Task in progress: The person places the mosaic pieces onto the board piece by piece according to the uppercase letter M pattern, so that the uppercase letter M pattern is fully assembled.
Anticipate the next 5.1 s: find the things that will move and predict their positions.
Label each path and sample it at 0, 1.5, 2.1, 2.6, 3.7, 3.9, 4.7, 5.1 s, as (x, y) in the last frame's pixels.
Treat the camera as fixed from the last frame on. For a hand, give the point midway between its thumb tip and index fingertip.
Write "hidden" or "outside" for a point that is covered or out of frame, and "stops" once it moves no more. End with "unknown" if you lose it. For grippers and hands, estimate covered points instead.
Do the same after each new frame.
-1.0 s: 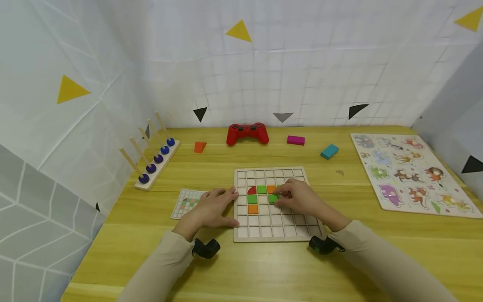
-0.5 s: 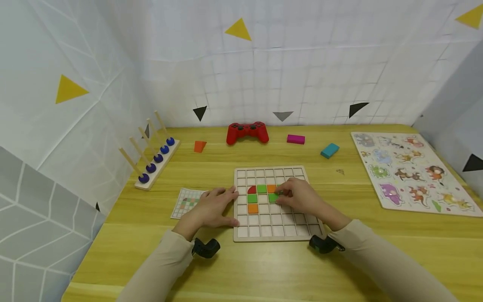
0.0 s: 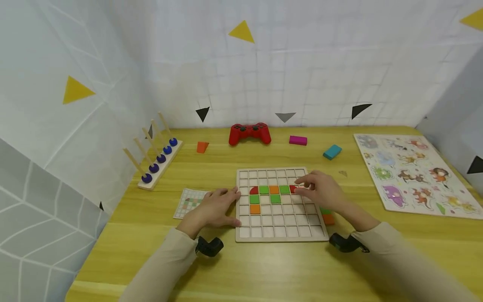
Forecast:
green square mosaic tile: (326, 211) (334, 201) (333, 198) (305, 200) (295, 200) stops
right hand: (301, 190) (340, 204) (338, 200) (311, 202) (300, 201) (301, 201) (305, 202) (321, 202)

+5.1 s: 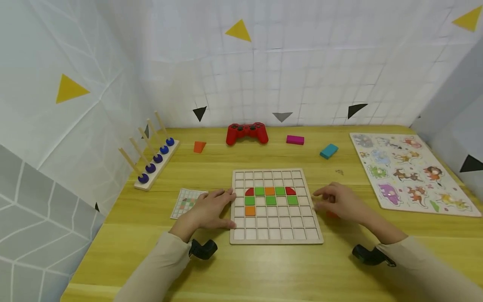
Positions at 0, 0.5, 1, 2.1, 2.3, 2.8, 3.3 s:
orange square mosaic tile: (331, 215) (332, 211) (332, 211) (297, 210) stops
right hand: (318, 201) (336, 213) (337, 213) (302, 213) stops

